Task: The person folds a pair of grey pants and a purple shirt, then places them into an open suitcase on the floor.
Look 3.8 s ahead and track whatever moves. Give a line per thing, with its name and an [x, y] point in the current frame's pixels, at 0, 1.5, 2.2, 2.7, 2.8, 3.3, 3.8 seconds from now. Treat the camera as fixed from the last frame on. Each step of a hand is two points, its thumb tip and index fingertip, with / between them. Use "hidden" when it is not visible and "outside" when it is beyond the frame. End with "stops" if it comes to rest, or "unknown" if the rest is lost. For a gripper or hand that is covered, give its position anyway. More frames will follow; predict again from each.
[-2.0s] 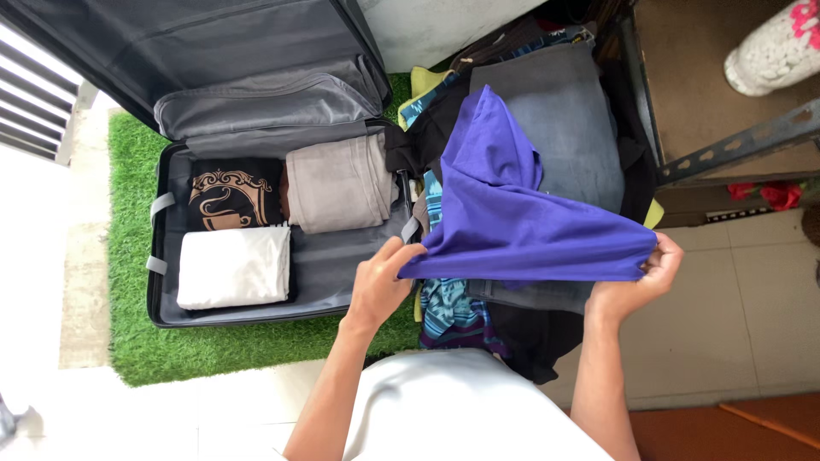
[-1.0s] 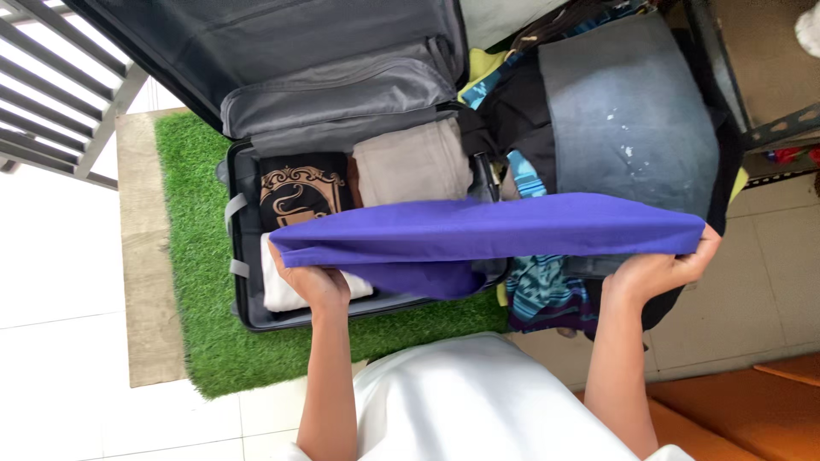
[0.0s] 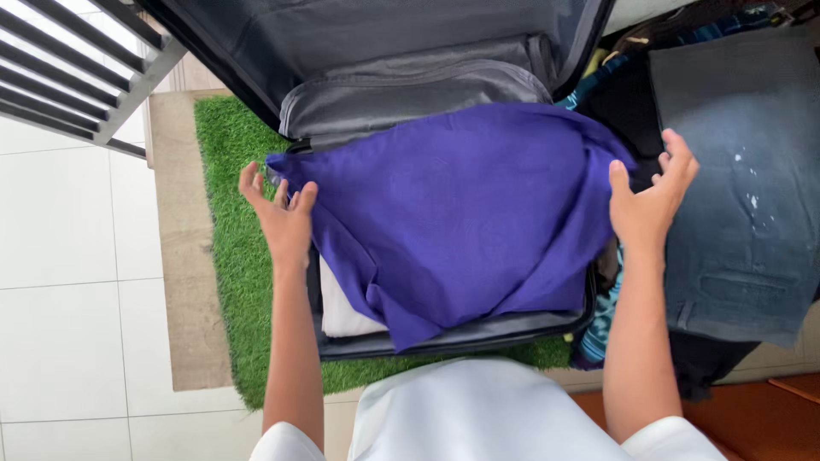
purple shirt: [451, 215] [446, 194] [444, 190] [517, 218] [509, 221] [496, 256] [470, 259]
left hand: [313, 188]/[259, 166] [354, 199]/[355, 188] [433, 264]/[428, 248] [364, 258]/[361, 252] [343, 274]/[340, 268] [281, 373]/[275, 363] [305, 389]/[279, 393]
right hand: [613, 171]/[662, 136] [576, 170]/[587, 138] [490, 266]/[502, 251] [744, 286]/[745, 277] [741, 305]/[733, 297] [703, 329]/[695, 322] [669, 339]/[661, 331]

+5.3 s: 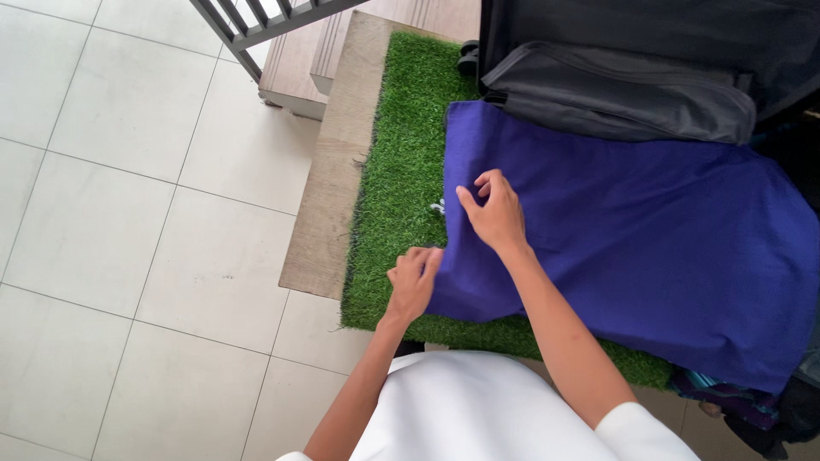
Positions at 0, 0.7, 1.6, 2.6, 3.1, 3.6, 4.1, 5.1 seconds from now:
purple shirt: [621, 243] [574, 225] [598, 233] [586, 230] [587, 227] [587, 224] [581, 217] [590, 219]
left hand: [438, 256]/[440, 251] [399, 231]/[404, 244] [500, 237]/[502, 224] [553, 141]/[553, 128] [561, 138]/[554, 137] [528, 140]/[524, 133] [521, 128]/[508, 122] [611, 276]/[613, 267]
right hand: [460, 189]/[480, 184] [444, 136]/[454, 151] [546, 236]/[548, 221] [704, 167]/[729, 154] [745, 160]/[746, 165] [740, 154]/[760, 150] [549, 122]/[551, 118] [674, 272]/[681, 253]

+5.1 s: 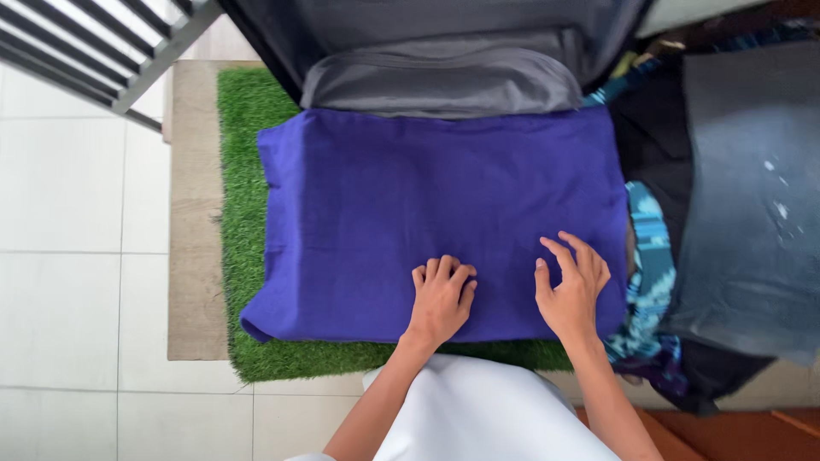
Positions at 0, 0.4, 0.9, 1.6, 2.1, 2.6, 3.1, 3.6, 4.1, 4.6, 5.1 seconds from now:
purple shirt: [442, 224] [446, 227] [450, 226] [456, 231] [437, 239] [411, 242] [373, 249] [375, 241] [373, 245] [378, 248] [371, 235]
left hand: [472, 283]/[472, 273] [531, 339]/[539, 329] [595, 427]/[583, 363] [591, 372]/[585, 355] [548, 387]/[546, 376] [483, 400]/[497, 388] [372, 381]/[389, 367] [384, 353]/[389, 344] [384, 354]/[383, 339] [384, 355]/[388, 368] [344, 353]/[354, 342]
right hand: [541, 265]/[543, 242] [590, 317]/[626, 297] [584, 332]/[582, 321] [589, 231]/[590, 220] [581, 163]/[592, 135] [552, 161]/[564, 127] [385, 180]/[387, 141] [448, 282]/[450, 255] [462, 338]/[475, 295] [462, 369]/[481, 311] [450, 374]/[481, 315]

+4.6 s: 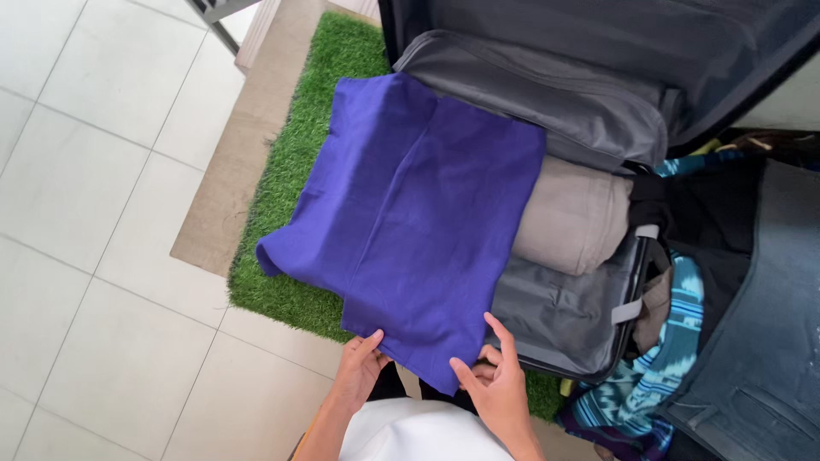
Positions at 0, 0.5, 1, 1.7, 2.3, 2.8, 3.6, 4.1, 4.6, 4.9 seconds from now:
purple shirt: [410, 224] [407, 211] [402, 206] [381, 200] [406, 207] [413, 210] [398, 190] [417, 198] [443, 213] [448, 225]
left hand: [378, 328]/[377, 342] [340, 313]/[351, 308] [276, 258]/[294, 257] [266, 251]/[280, 233] [291, 298]/[307, 289] [269, 280]/[290, 269] [342, 277]/[354, 256] [385, 307]/[393, 277] [431, 366]/[450, 343] [444, 381]/[471, 364]
right hand: [454, 364]/[488, 316] [438, 366]/[485, 322] [395, 319]/[405, 292] [325, 262]/[328, 250] [340, 316]/[336, 309] [353, 323]/[351, 325] [344, 208]/[350, 204] [355, 149]/[377, 107] [522, 171]/[546, 151] [513, 178]/[540, 160]

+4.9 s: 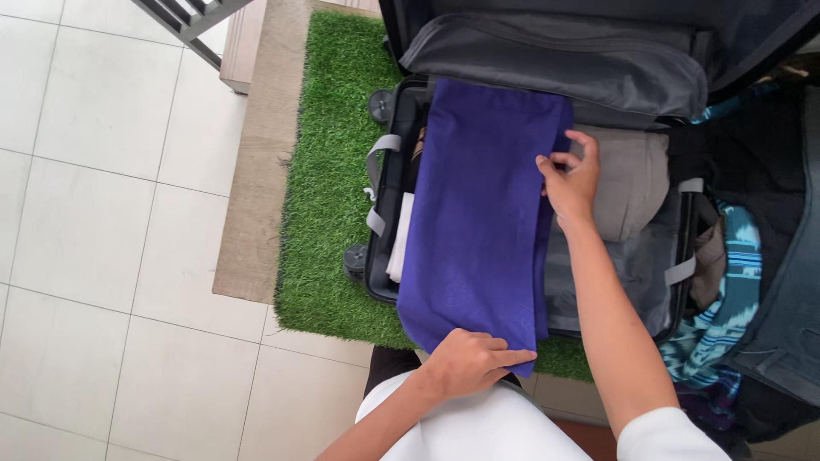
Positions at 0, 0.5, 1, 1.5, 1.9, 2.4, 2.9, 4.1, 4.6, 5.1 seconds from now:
purple shirt: [482, 218] [487, 204] [483, 209] [486, 215] [484, 225] [488, 229] [487, 230] [497, 220] [491, 201] [481, 196]
left hand: [505, 374]/[531, 355] [507, 392]/[508, 360] [394, 315]/[390, 302] [400, 316]/[406, 297] [409, 322]/[412, 322] [419, 331]/[407, 327] [421, 334]/[415, 318] [410, 301]/[411, 291] [422, 218]/[426, 224] [423, 198]/[417, 196]
right hand: [539, 158]/[565, 134] [557, 180]/[570, 164] [513, 330]/[522, 328] [516, 343]/[527, 338] [529, 350]/[536, 351] [541, 357]/[545, 347] [537, 353]/[555, 340] [548, 350]/[544, 318] [550, 245]/[540, 249] [529, 226]/[527, 235]

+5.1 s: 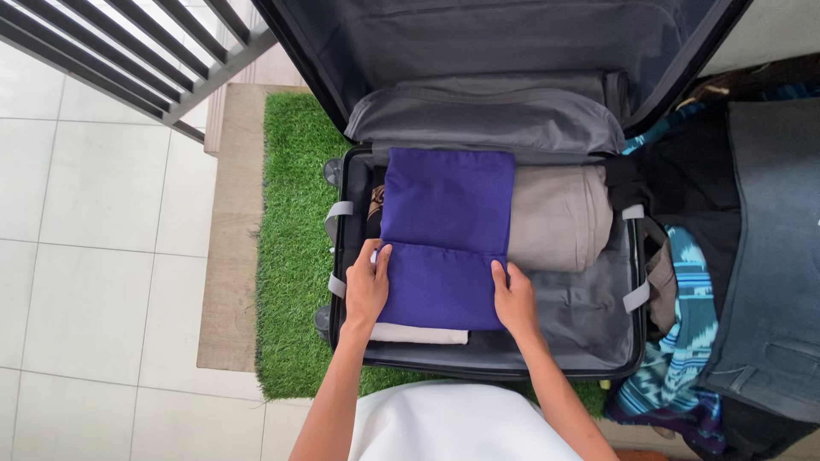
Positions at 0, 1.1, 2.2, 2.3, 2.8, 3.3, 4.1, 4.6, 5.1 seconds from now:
purple shirt: [445, 238] [442, 235] [447, 201] [449, 198] [448, 183] [445, 179] [422, 197] stops
left hand: [387, 248]/[383, 246] [402, 317]/[435, 270] [375, 210]/[382, 216] [377, 192]/[384, 199] [389, 142]/[386, 152] [393, 154]/[387, 152] [376, 180]/[361, 164] [398, 202]/[386, 173] [414, 190]/[399, 162]
right hand: [495, 260]/[498, 269] [481, 319]/[443, 270] [517, 233]/[506, 226] [521, 206]/[510, 206] [509, 159]/[512, 165] [492, 160]/[519, 150] [472, 176]/[487, 162] [455, 191]/[470, 164] [432, 197]/[455, 164]

